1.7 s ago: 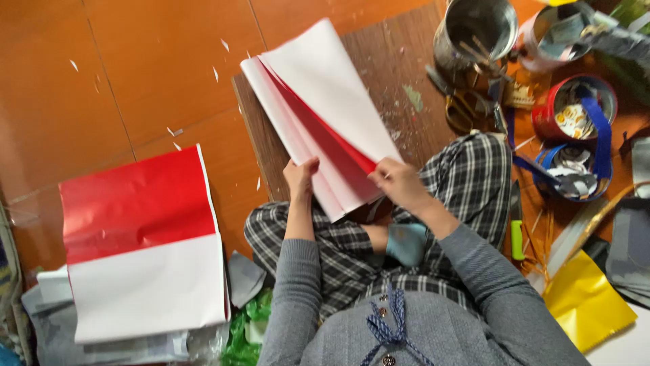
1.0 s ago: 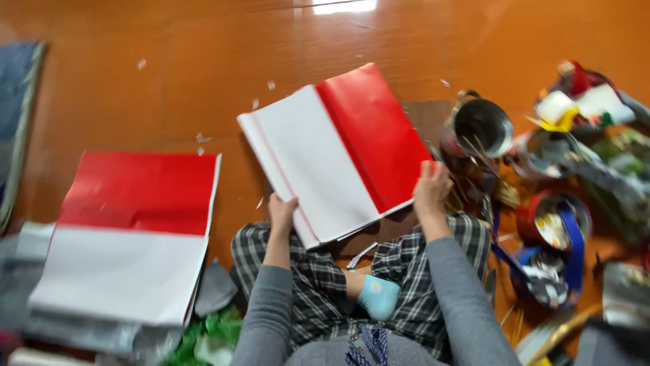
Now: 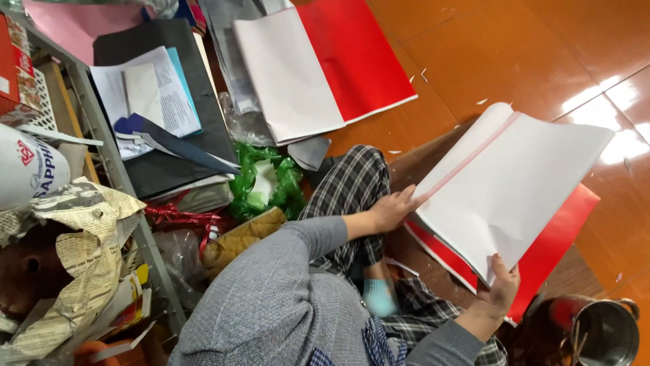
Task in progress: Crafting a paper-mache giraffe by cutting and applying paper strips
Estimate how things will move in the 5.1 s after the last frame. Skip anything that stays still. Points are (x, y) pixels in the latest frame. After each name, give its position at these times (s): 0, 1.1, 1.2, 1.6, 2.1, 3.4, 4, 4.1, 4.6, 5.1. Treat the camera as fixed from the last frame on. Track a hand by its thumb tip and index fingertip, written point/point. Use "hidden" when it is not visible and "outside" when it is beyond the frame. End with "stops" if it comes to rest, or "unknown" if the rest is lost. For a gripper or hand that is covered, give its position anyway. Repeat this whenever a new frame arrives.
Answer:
red and white paper sheets: (538, 244) (538, 244) (538, 244) (538, 244) (538, 244) (505, 177) (512, 188) (514, 192) (517, 201) (511, 206)
folded white paper with pink stripe: (503, 188) (495, 187) (431, 163) (306, 96) (255, 45) (276, 58) stops
left hand: (401, 209)/(428, 195) (398, 183)/(403, 178) (362, 184)/(381, 176) (280, 139)/(278, 124) (252, 88)/(238, 79) (398, 154)/(401, 150) (431, 220)/(432, 215) (416, 170)/(420, 162) (409, 157)/(411, 151) (407, 160)/(411, 149)
right hand: (496, 254)/(505, 247) (468, 280)/(497, 263) (431, 253)/(443, 240) (356, 163)/(364, 142) (327, 183)/(325, 178) (452, 223)/(457, 229) (484, 276)/(507, 280) (486, 286)/(514, 293) (494, 292)/(490, 302) (491, 300)/(485, 304)

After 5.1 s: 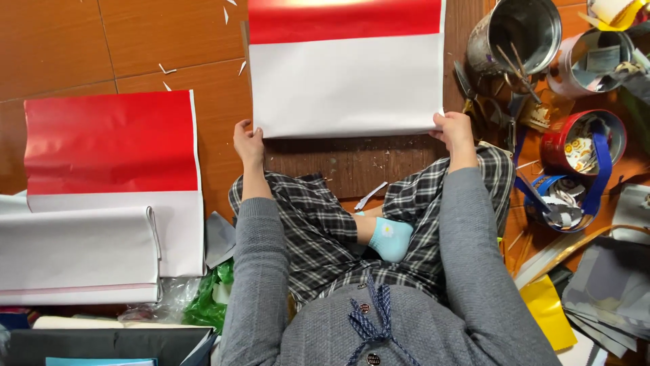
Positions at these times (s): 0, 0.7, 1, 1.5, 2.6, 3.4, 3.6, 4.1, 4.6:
left hand: (259, 129)/(248, 120) (263, 132)/(257, 120) (263, 130)/(256, 117) (261, 131)/(254, 119) (341, 140)/(340, 119) stops
right hand: (433, 112)/(434, 118) (434, 119)/(442, 118) (438, 117)/(446, 106) (432, 120)/(440, 103) (432, 119)/(440, 101) (434, 117)/(439, 99) (429, 121)/(435, 102) (441, 97)/(444, 101) (439, 123)/(448, 96)

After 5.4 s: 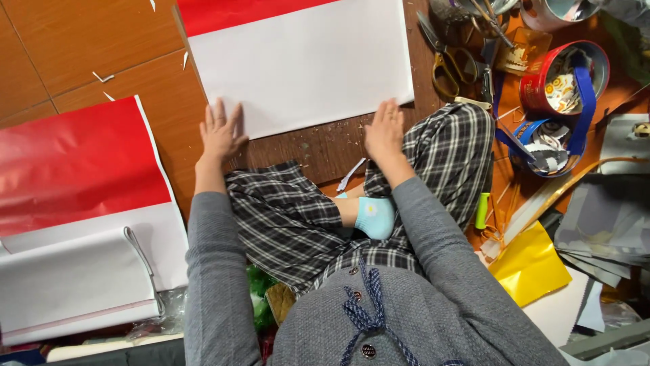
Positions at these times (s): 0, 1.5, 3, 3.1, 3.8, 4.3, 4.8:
red and white paper sheets: (300, 51) (289, 17) (294, 30) (301, 55) (319, 72) (323, 83) (320, 86)
left hand: (250, 136)/(241, 103) (315, 111)/(300, 86) (317, 114)/(305, 85) (316, 113)/(306, 85) (214, 120)/(228, 121) (234, 133)/(230, 134) (232, 137)/(232, 140)
right hand: (364, 128)/(383, 103) (366, 115)/(386, 108) outside (407, 44)/(406, 33) (423, 84)/(415, 85) (424, 91)/(420, 92) (426, 93)/(421, 92)

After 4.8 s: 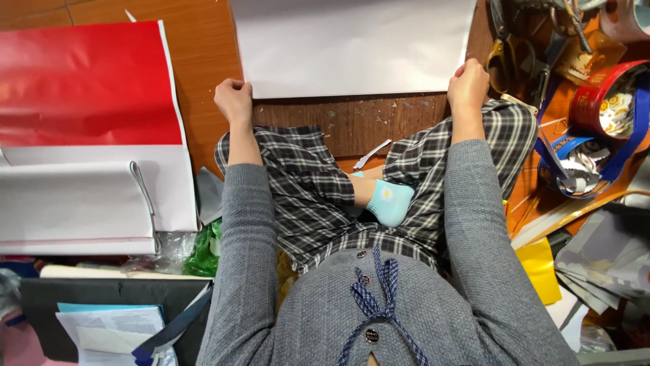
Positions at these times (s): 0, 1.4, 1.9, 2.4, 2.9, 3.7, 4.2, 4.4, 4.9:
left hand: (247, 84)/(246, 87) (337, 12)/outside (284, 10)/outside (278, 2)/outside (324, 63)/(311, 40) (255, 87)/(239, 88) (260, 95)/(258, 85) (255, 87)/(259, 82) (250, 93)/(254, 86)
right hand: (463, 78)/(458, 75) (358, 5)/outside outside (422, 32)/(449, 3) (381, 66)/(395, 39) (366, 78)/(376, 48) (329, 78)/(324, 55) (275, 105)/(264, 82) (354, 72)/(352, 47)

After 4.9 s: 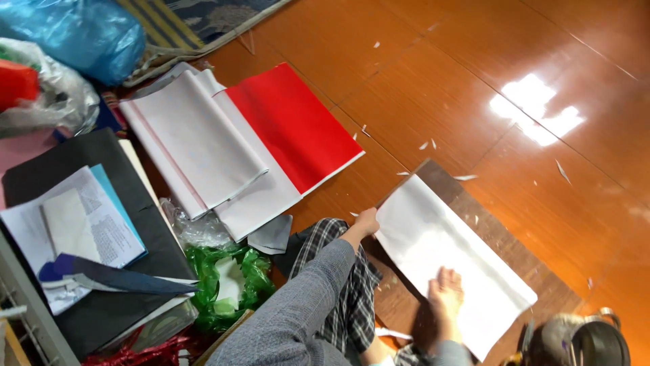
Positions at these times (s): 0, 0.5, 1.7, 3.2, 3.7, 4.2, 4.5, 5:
red and white paper sheets: (454, 262) (456, 266) (461, 285) (465, 294) (464, 298) (457, 288) (459, 285) (462, 290)
left hand: (372, 221)/(377, 220) (379, 230)/(382, 221) (390, 247)/(391, 234) (396, 260)/(395, 248) (394, 264)/(392, 249) (386, 253)/(387, 243) (387, 257)/(388, 242) (391, 262)/(394, 239)
right hand: (433, 279)/(444, 266) outside outside unknown

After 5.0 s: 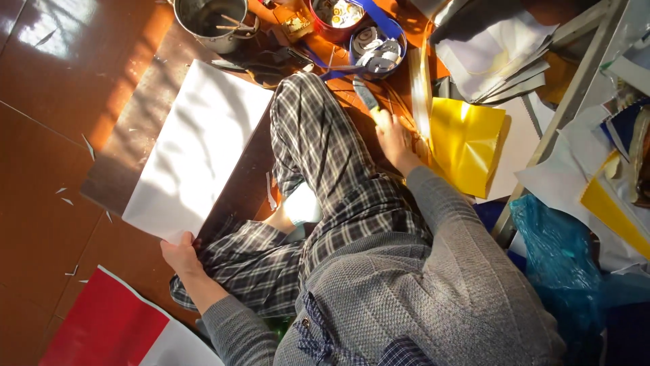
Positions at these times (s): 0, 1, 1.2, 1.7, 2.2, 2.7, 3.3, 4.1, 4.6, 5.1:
red and white paper sheets: (198, 153) (198, 145) (199, 147) (199, 144) (195, 142) (197, 142) (197, 138) (189, 154) (192, 157) (184, 159)
folded glossy yellow paper: (467, 144) (467, 144) (467, 144) (467, 144) (485, 111) (491, 106) (482, 110) (482, 110) (482, 110) hidden
left hand: (190, 234)/(167, 236) (188, 227)/(163, 234) (193, 229)/(174, 233) (191, 227)/(170, 231) (190, 228)/(169, 233) (195, 229)/(167, 230) (194, 226)/(169, 216) (161, 215)/(155, 223) (167, 208)/(157, 209) (159, 225)/(151, 222)
right hand: (378, 127)/(383, 110) (356, 136)/(357, 134) (373, 131)/(375, 134) (421, 136)/(419, 141) (442, 135)/(450, 141) (460, 129)/(467, 114) (412, 126)/(412, 131) outside unknown

